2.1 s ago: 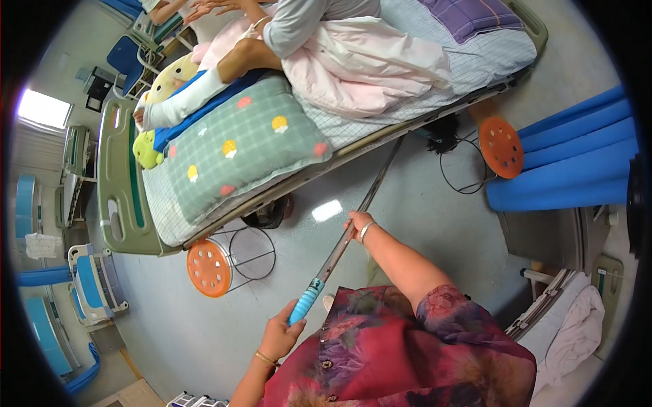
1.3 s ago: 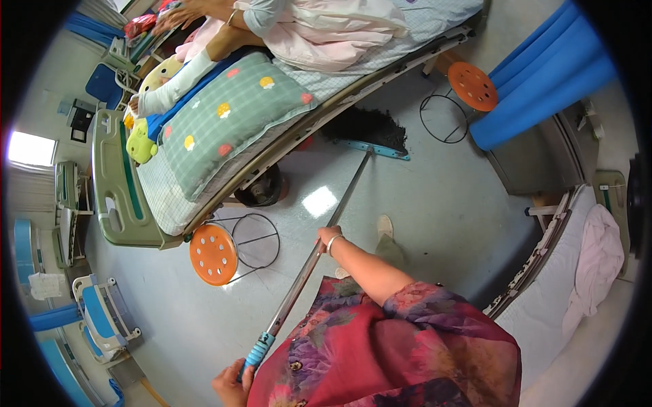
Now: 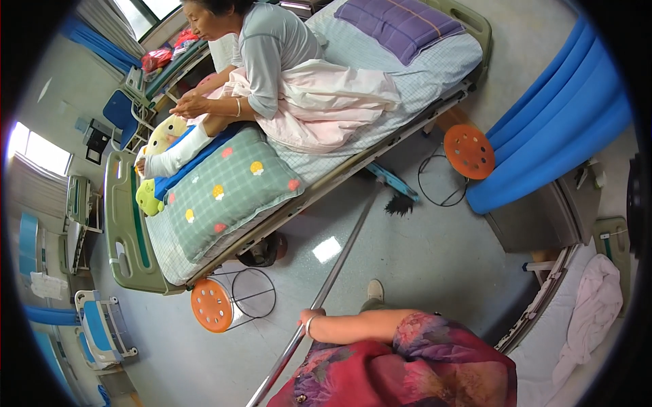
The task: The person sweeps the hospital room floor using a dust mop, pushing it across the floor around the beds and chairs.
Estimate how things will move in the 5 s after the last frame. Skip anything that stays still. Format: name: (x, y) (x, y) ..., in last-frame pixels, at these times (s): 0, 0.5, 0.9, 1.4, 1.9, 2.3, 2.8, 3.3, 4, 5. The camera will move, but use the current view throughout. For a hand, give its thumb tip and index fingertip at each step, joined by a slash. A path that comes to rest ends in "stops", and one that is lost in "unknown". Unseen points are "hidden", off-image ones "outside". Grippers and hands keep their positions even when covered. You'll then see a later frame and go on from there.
dust mop with black head and metal handle: (335, 270) (341, 252) (359, 227) (369, 226) (334, 283) (318, 331) (378, 330) (434, 291) (460, 248) (527, 259)
left hand: outside outside/(288, 403) (329, 375)/(321, 378) (331, 348)/(320, 347) outside outside (233, 394)/(227, 389) (250, 334)/(247, 328) (334, 297)/(339, 286) (516, 150)/(511, 145)
right hand: (305, 316)/(306, 317) (318, 297)/(328, 294) (348, 246)/(355, 247) (357, 249)/(365, 244) (312, 304)/(319, 300) (297, 329)/(297, 330) (358, 319)/(358, 321) (408, 288)/(409, 290) (411, 253)/(410, 256) (487, 246)/(486, 248)

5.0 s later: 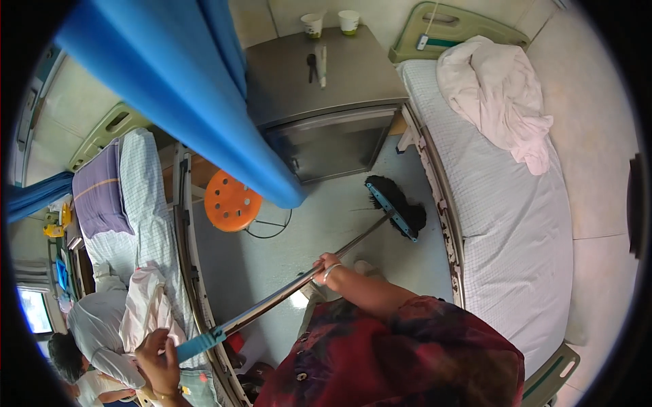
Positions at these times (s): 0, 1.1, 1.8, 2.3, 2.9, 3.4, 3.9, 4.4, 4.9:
dust mop with black head and metal handle: (344, 249) (408, 190) (400, 285) outside (352, 384) (417, 332) (419, 378) outside outside
left hand: (168, 339)/(166, 334) (418, 335)/(425, 330) outside unknown
right hand: (320, 253)/(321, 256) (378, 175)/(383, 178) (365, 279)/(364, 279) (317, 398)/(316, 401) (324, 394)/(325, 392) (404, 291)/(406, 292) (395, 343)/(398, 343) outside outside

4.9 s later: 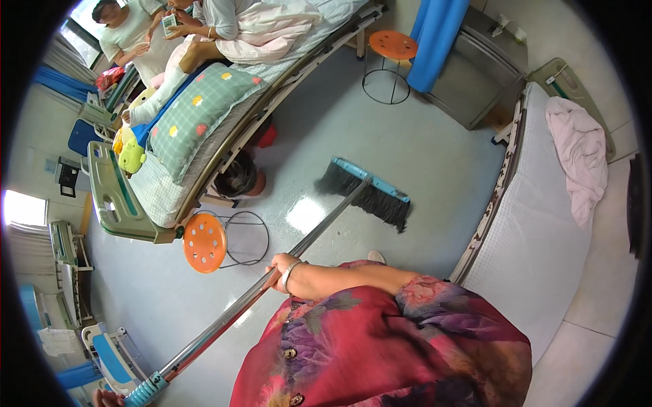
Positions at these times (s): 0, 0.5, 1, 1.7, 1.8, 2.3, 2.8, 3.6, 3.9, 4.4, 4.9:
dust mop with black head and metal handle: (305, 242) (335, 228) (369, 154) (447, 124) (453, 130) (467, 164) (419, 205) (435, 186) (466, 178) (438, 226) (339, 285)
left hand: (99, 392)/(94, 382) (262, 342)/(257, 335) (293, 266)/(281, 251) (419, 114)/(418, 98) (422, 118)/(422, 102) (441, 159)/(437, 144) (304, 282)/(303, 262) (334, 246)/(329, 228) (439, 190)/(436, 174) (342, 282)/(343, 264) (197, 350)/(195, 346)
right hand: (275, 261)/(274, 262) (319, 250)/(318, 251) (347, 179)/(348, 181) (442, 135)/(443, 137) (447, 140)/(448, 143) (471, 172)/(473, 173) (387, 221)/(385, 223) (401, 200)/(401, 202) (466, 180)/(468, 181) (415, 236)/(413, 236) (313, 298)/(312, 301)

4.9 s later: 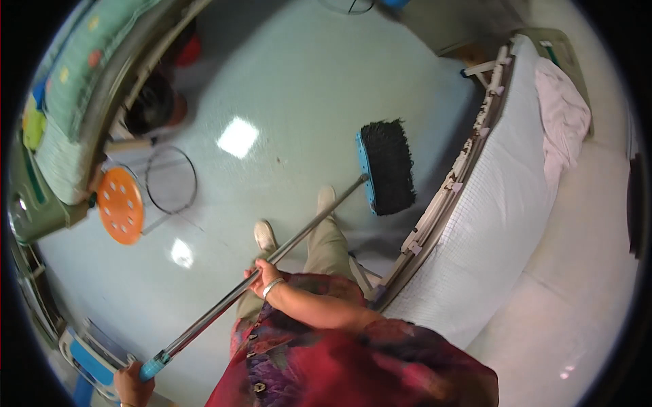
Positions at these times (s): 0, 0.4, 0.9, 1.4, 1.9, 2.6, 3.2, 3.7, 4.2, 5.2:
dust mop with black head and metal handle: (289, 244) (330, 242) (371, 179) (414, 173) (403, 212) (326, 253) (377, 216) (384, 243) (379, 248) (379, 235)
left hand: (148, 377)/(143, 373) (205, 366)/(203, 364) (316, 240)/(311, 227) (375, 207)/(376, 194) (355, 234)/(358, 221) (162, 335)/(159, 335) (315, 237)/(313, 236) (343, 228)/(342, 229) (340, 232)/(340, 232) (312, 250)/(310, 242)
right hand: (257, 260)/(256, 264) (297, 261)/(297, 264) (381, 169)/(382, 169) (428, 164)/(439, 154) (415, 208)/(427, 211) (289, 258)/(291, 259) (386, 214)/(397, 214) (402, 250)/(409, 255) (399, 251)/(396, 256) (397, 237)/(400, 239)

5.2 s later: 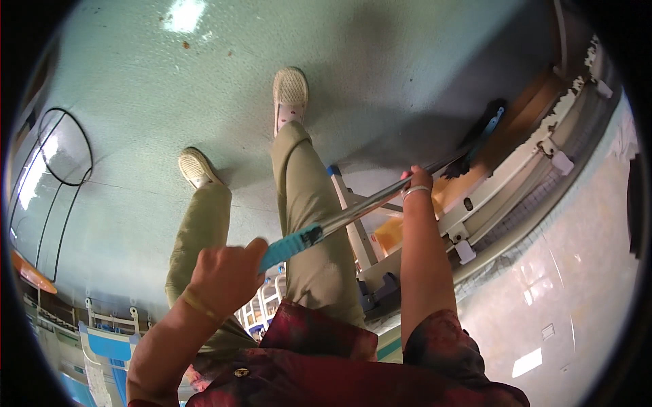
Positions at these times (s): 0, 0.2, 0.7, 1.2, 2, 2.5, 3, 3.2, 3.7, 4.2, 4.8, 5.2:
dust mop with black head and metal handle: (393, 189) (345, 237) outside outside hidden (124, 386) outside outside outside outside outside outside
left hand: (260, 271)/(253, 256) (185, 364)/(177, 357) unknown
right hand: (413, 166)/(416, 169) (365, 189)/(369, 189) (212, 314)/(217, 307) outside (107, 365)/(104, 361) (124, 329)/(126, 325) (146, 364)/(145, 359) (145, 388)/(143, 384) (139, 368)/(139, 364) (189, 386)/(192, 389) (175, 393)/(175, 392) (131, 395)/(135, 397)

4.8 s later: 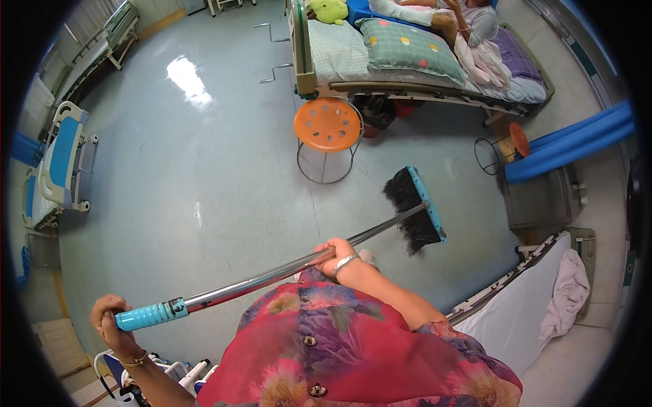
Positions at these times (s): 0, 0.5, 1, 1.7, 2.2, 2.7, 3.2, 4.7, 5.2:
dust mop with black head and metal handle: (357, 239) (381, 211) (400, 198) (361, 197) (373, 206) (397, 214) (412, 213) (239, 258) (189, 260)
left hand: (109, 311)/(116, 306) (210, 278)/(221, 271) (384, 228)/(376, 237) (208, 329)/(230, 356) (197, 249)/(199, 266) (230, 228)/(232, 240) (229, 247)/(235, 255) unknown
right hand: (328, 244)/(327, 245) (389, 203)/(389, 205) (398, 196)/(396, 201) (329, 226)/(327, 229) (342, 228)/(341, 229) (372, 227)/(372, 229) (389, 224)/(392, 226) (218, 267)/(214, 269) (163, 272)/(162, 274)

